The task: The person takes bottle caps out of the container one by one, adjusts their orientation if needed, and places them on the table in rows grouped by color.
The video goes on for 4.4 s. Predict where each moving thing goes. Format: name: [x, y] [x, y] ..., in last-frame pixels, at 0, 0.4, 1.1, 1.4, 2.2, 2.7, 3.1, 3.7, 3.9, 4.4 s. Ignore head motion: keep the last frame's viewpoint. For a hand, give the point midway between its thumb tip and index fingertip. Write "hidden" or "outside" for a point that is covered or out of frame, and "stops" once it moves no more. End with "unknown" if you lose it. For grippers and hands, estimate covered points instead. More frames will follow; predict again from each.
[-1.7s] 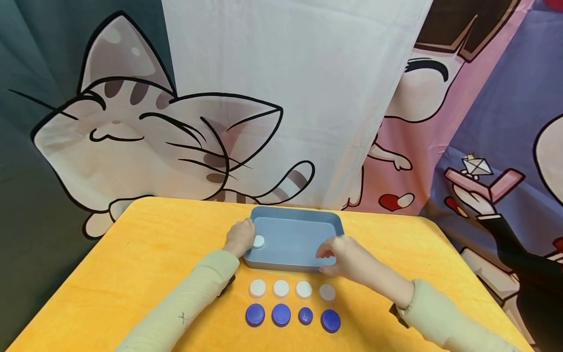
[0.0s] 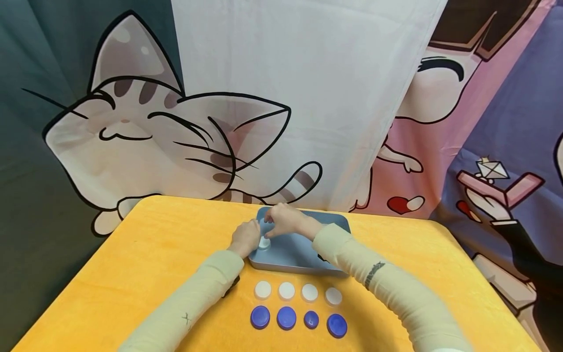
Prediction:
white bottle cap: [264, 242] [263, 242] [264, 242] [265, 238] [286, 223] [314, 237] [332, 257] [357, 295] stops
right hand: [264, 231] [261, 246] [260, 246] [264, 242] [284, 226] [311, 243] [331, 262] [353, 299] [353, 305] [353, 305]

